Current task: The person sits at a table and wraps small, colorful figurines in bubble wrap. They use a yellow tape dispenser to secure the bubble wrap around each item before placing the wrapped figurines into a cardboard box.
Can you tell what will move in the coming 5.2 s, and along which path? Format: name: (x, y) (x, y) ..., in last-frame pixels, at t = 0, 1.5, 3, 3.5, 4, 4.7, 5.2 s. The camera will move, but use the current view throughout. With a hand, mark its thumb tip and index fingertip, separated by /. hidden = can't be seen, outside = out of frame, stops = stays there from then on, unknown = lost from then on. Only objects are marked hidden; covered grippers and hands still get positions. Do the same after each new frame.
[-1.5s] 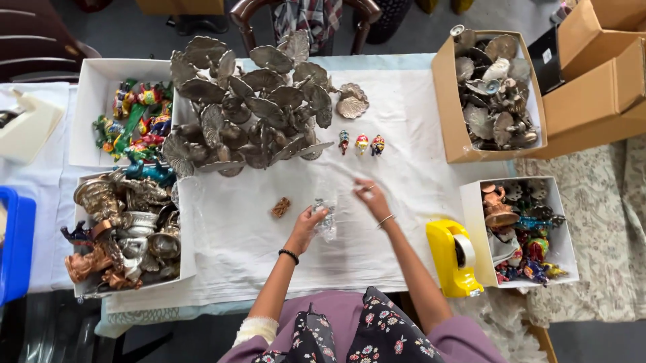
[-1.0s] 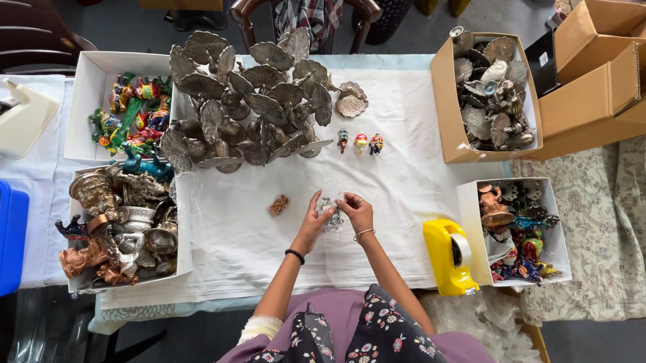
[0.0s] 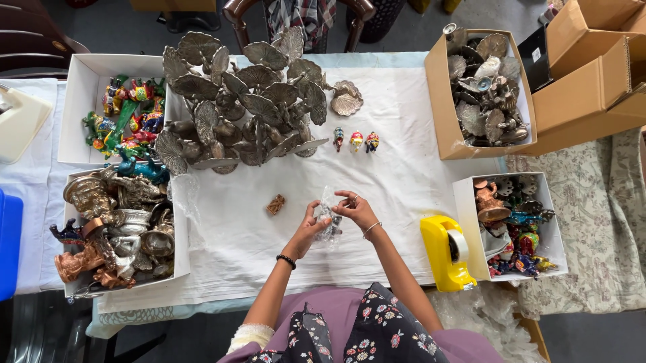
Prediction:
silver figurine in bubble wrap: (325, 217) (320, 229) (321, 205) stops
left hand: (329, 219)/(321, 201) (316, 214)/(321, 210) (301, 199)/(318, 196) (307, 201)/(320, 198) (309, 199)/(319, 198) (330, 212)/(321, 200) (334, 219)/(321, 198)
right hand: (334, 208)/(334, 196) (337, 238)/(325, 213) (331, 217)/(334, 219) (336, 210)/(340, 206) (345, 226)/(333, 216) (337, 219)/(329, 217) (334, 214)/(339, 198)

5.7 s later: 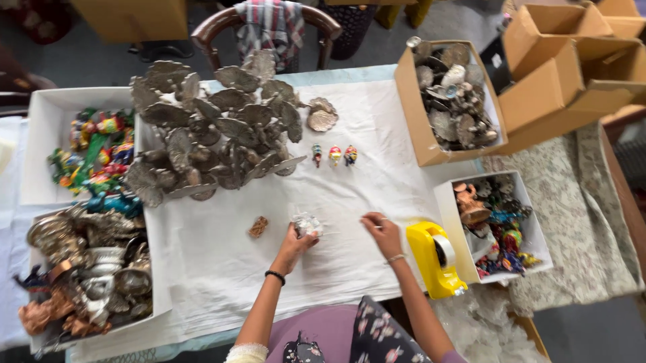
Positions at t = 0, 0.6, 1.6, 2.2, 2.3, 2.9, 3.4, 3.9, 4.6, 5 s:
left hand: (315, 233)/(308, 220) (314, 232)/(310, 224) (312, 235)/(305, 226) (313, 235)/(303, 225) (312, 234)/(303, 225) (313, 233)/(304, 224) (307, 229)/(303, 222) (297, 224)/(299, 224) (300, 226)/(302, 226) (307, 238)/(305, 229)
right hand: (363, 221)/(365, 218) (468, 269)/(472, 268) (469, 281)/(465, 284) (458, 288)/(461, 284) (458, 289)/(468, 282) (455, 291)/(468, 281) (393, 275)/(402, 265) (305, 232)/(304, 218) (307, 236)/(300, 208) (307, 233)/(304, 223)

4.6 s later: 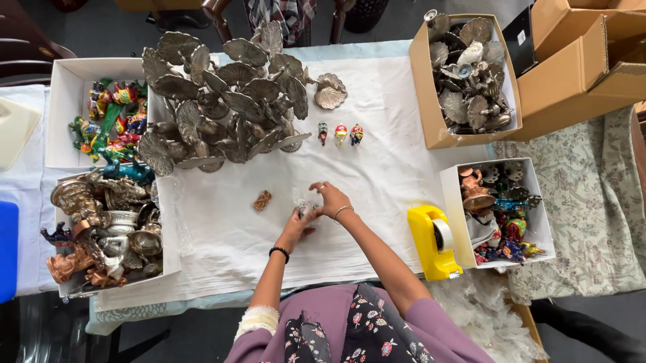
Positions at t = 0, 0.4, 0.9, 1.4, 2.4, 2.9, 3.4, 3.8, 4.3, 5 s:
silver figurine in bubble wrap: (307, 207) (311, 216) stops
yellow tape dispenser: (434, 242) (434, 242) (434, 242) (434, 242) (431, 243) (429, 207) stops
left hand: (308, 207)/(311, 206) (314, 219)/(313, 210) (305, 210)/(316, 208) (314, 216)/(316, 200) (309, 209)/(314, 206) stops
right hand: (314, 217)/(310, 189) (315, 214)/(313, 204) (318, 214)/(315, 203) (323, 214)/(317, 211) (425, 245)/(453, 226) (421, 205)/(449, 195) (451, 226)/(450, 227) (458, 230)/(453, 231) (452, 236)/(463, 232) (444, 244)/(461, 235)

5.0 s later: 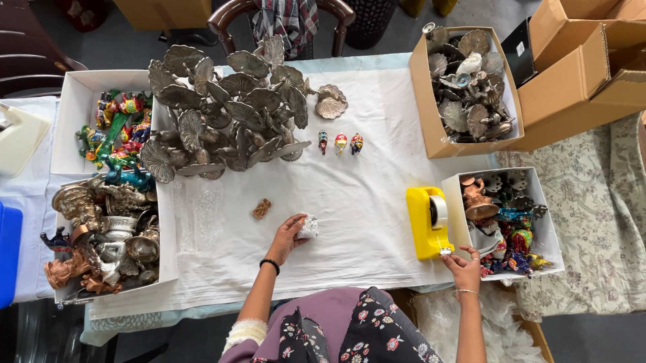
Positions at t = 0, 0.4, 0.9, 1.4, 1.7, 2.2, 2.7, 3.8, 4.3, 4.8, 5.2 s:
silver figurine in bubble wrap: (308, 228) (319, 223) (319, 223) (319, 226) (317, 225) (319, 224) (317, 222) (313, 217) stops
right hand: (442, 256)/(459, 247) (442, 257)/(460, 252) (443, 254)/(454, 246) (439, 257)/(458, 242) (438, 258)/(457, 238) (456, 251)/(476, 237) (352, 223)/(355, 208) (317, 214)/(325, 206) (325, 218)/(328, 210) (318, 222)/(324, 213) (317, 224)/(332, 220)

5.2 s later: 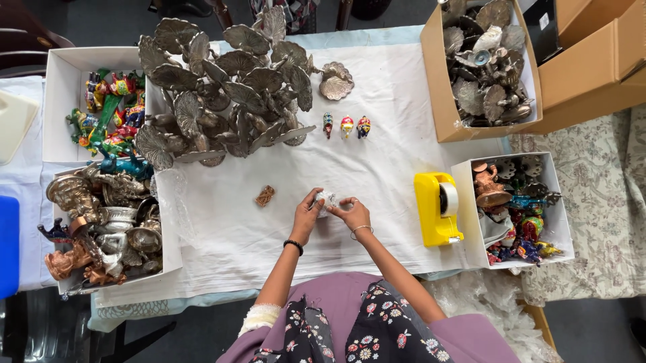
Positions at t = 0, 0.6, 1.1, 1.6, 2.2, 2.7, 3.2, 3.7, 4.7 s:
silver figurine in bubble wrap: (328, 201) (326, 203) (328, 198) (336, 198) (343, 196) (429, 144) stops
dark blue painted elephant figurine: (363, 127) (363, 127) (363, 127) (363, 127) (363, 127) (363, 127) (367, 135) (386, 205) (351, 224)
clear bubble wrap sheet: (177, 207) (177, 207) (177, 207) (177, 207) (177, 207) (177, 207) (182, 229) (298, 219) (329, 229)
left hand: (323, 198)/(322, 188) (320, 195)/(327, 189) (314, 185)/(335, 191) (322, 194)/(340, 190) (335, 195)/(339, 188) (256, 201)/(249, 184) (198, 264)/(189, 240) (296, 223)/(285, 208) (317, 221)/(315, 199)
right hand: (329, 208)/(344, 203) (352, 193)/(342, 196) unknown

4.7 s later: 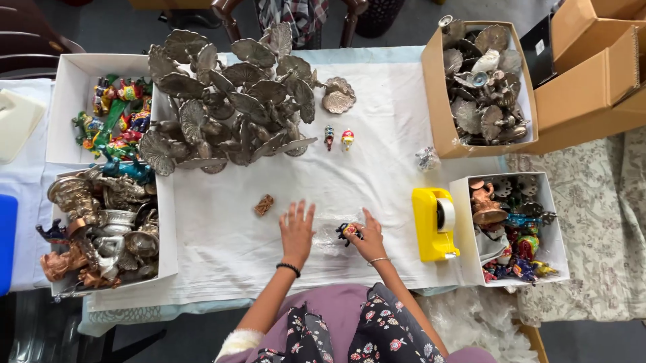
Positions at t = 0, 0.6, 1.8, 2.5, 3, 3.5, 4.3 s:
dark blue painted elephant figurine: (349, 233) (359, 212) (338, 219) (345, 221) (340, 224) (340, 224) (346, 223)
clear bubble wrap sheet: (327, 236) (331, 208) (335, 219) (333, 233) (335, 222) (335, 222) (343, 221)
left hand: (315, 228)/(314, 206) (309, 220)/(320, 210) (327, 266)/(334, 251) (304, 248)/(315, 241) (314, 260)/(320, 257) (319, 265)/(324, 253) (343, 234)/(342, 218)
right hand: (348, 234)/(353, 225) (360, 216)/(358, 206) (333, 218)/(341, 210) (346, 265)/(344, 260) (340, 234)/(346, 213) (345, 235)/(353, 218) (356, 260)/(360, 254)

